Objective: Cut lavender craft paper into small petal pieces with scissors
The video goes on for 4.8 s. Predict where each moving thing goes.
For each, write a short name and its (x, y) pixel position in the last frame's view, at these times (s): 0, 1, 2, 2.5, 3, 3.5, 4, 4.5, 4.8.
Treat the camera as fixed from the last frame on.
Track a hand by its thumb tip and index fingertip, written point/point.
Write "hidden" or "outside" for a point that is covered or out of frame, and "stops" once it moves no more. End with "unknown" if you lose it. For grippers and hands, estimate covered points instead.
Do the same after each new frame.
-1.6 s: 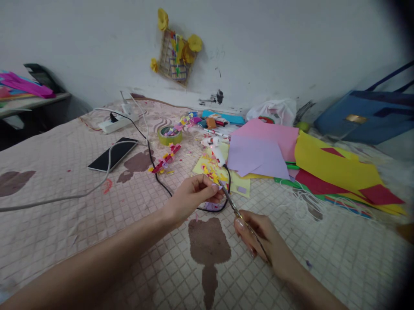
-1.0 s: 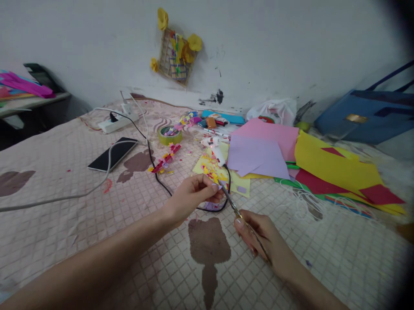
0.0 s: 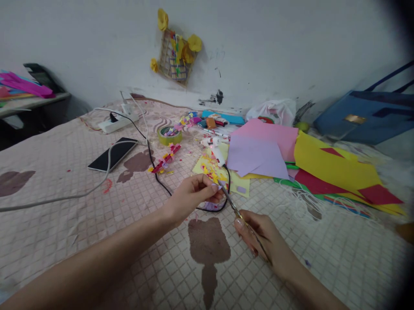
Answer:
gold-handled scissors: (240, 219) (242, 219) (251, 203) (256, 192) (251, 179) (246, 190) (242, 193) (242, 194) (238, 198)
small lavender paper piece: hidden hidden hidden hidden hidden (234, 196) (227, 203) stops
left hand: (221, 187)/(215, 190) (222, 187)/(215, 190) (196, 181)/(193, 185) (187, 178)/(185, 180) (196, 173)/(198, 174) (224, 205)/(223, 205) (228, 200)/(221, 207) stops
right hand: (234, 219)/(247, 239) (235, 220)/(250, 240) (246, 202)/(248, 220) (252, 191)/(250, 205) (249, 192)/(247, 190) (237, 198)/(240, 202) (233, 202)/(231, 207) (232, 203)/(233, 212) (228, 206)/(228, 213)

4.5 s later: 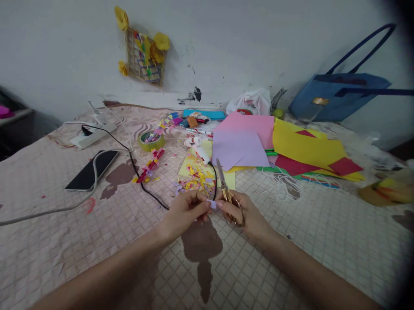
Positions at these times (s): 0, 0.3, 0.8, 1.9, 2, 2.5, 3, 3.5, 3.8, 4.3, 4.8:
gold-handled scissors: (225, 190) (222, 194) (228, 190) (226, 194) (226, 195) (227, 195) (226, 199) (226, 198) (226, 198) (227, 203) (222, 213)
small lavender paper piece: (212, 204) (211, 203) (212, 202) (213, 206) (213, 206) (214, 205) (217, 209) (214, 210) (213, 207) (209, 200) (202, 188)
left hand: (214, 203)/(209, 209) (214, 200)/(209, 206) (214, 203)/(208, 207) (216, 205)/(210, 209) (215, 204)/(210, 209) (216, 204)/(210, 209) (210, 214)/(217, 212) (216, 207)/(210, 211) (217, 207)/(210, 209) (211, 199)/(206, 204) (202, 189)/(198, 192)
right hand: (217, 201)/(219, 208) (214, 204)/(216, 210) (220, 197)/(222, 208) (217, 207)/(220, 214) (217, 207)/(219, 214) (219, 204)/(222, 214) (220, 209)/(224, 216) (217, 208)/(219, 215) (217, 209)/(218, 215) (222, 204)/(220, 218) (218, 216)/(220, 230)

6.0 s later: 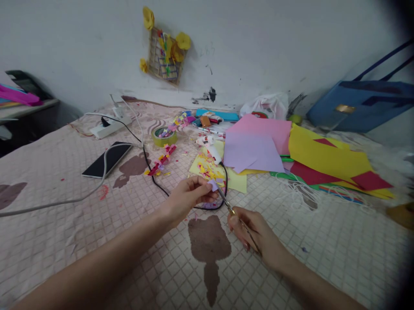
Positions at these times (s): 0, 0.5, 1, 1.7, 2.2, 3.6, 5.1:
gold-handled scissors: (234, 213) (233, 213) (234, 213) (237, 201) (243, 195) (240, 196) (235, 202)
small lavender paper piece: (213, 185) (213, 185) (213, 185) (224, 200) (227, 204) (225, 208) (218, 193)
left hand: (216, 186)/(210, 188) (215, 186)/(209, 188) (215, 186)/(208, 188) (224, 199)/(219, 203) (229, 207)/(224, 207) (228, 209)/(221, 213) (220, 192)/(214, 197)
right hand: (229, 216)/(241, 233) (227, 216)/(237, 233) (227, 216)/(236, 234) (224, 211)/(224, 213) (231, 206)/(233, 211) (229, 205)/(231, 213) (232, 205)/(228, 220)

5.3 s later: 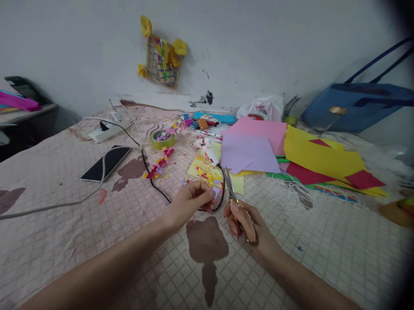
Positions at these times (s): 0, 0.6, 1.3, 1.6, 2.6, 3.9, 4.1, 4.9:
gold-handled scissors: (234, 201) (245, 188) (234, 202) (231, 210) stops
small lavender paper piece: (215, 193) (221, 190) (219, 187) (216, 183) stops
left hand: (217, 193)/(212, 197) (224, 190)/(218, 194) (220, 187)/(217, 192) (217, 184)/(214, 189) (216, 184)/(213, 189) (215, 184)/(211, 188) (214, 183)/(211, 187) (217, 184)/(214, 189)
right hand: (230, 203)/(226, 220) (232, 193)/(231, 203) (231, 203)/(230, 223) (226, 211)/(230, 229) (224, 213)/(232, 229) (222, 217)/(233, 232) (224, 215)/(232, 231) (224, 213)/(231, 231)

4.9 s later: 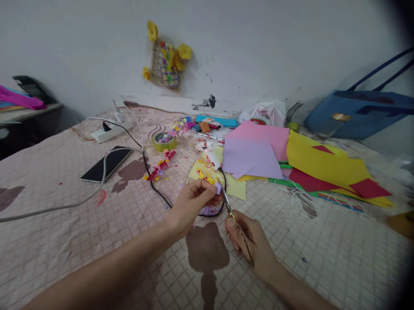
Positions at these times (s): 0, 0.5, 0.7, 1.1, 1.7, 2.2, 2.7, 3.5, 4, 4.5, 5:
gold-handled scissors: (232, 217) (232, 217) (232, 218) (232, 218) (232, 217) (231, 217) (232, 216) (242, 212) (246, 202) (244, 202) (237, 211)
small lavender paper piece: (218, 188) (218, 188) (218, 189) (218, 189) (217, 188) (217, 188) (217, 188) (234, 213) (231, 212) (228, 214) (220, 194)
left hand: (219, 188)/(216, 194) (219, 188)/(216, 193) (220, 188)/(216, 194) (219, 188)/(215, 193) (218, 187)/(215, 193) (218, 188)/(215, 193) (217, 187)/(215, 193) (231, 212)/(237, 216) (229, 204)/(231, 207) (230, 214)/(226, 221) (223, 195)/(218, 201)
right hand: (226, 219)/(233, 238) (226, 219)/(232, 237) (224, 220)/(234, 238) (223, 220)/(231, 236) (225, 220)/(230, 237) (224, 220)/(232, 237) (222, 221)/(231, 236) (235, 213)/(232, 226) (236, 212)/(243, 226) (232, 211)/(233, 220) (232, 212)/(232, 230)

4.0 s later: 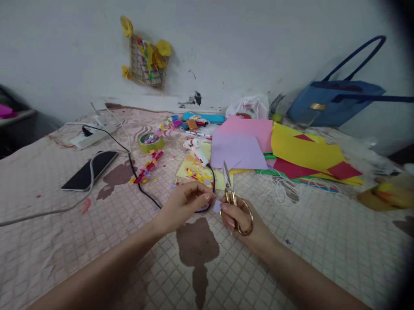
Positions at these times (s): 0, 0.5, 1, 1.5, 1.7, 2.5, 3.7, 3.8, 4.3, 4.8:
gold-handled scissors: (231, 195) (229, 194) (223, 204) (220, 211) stops
small lavender paper piece: (217, 206) (214, 208) (206, 189) (202, 186) stops
left hand: (213, 198)/(217, 201) (216, 208)/(214, 215) (208, 191)/(204, 196) (204, 185)/(201, 190) stops
right hand: (221, 205)/(229, 218) (218, 204)/(220, 214) (217, 205)/(219, 223) (212, 215)/(223, 230) stops

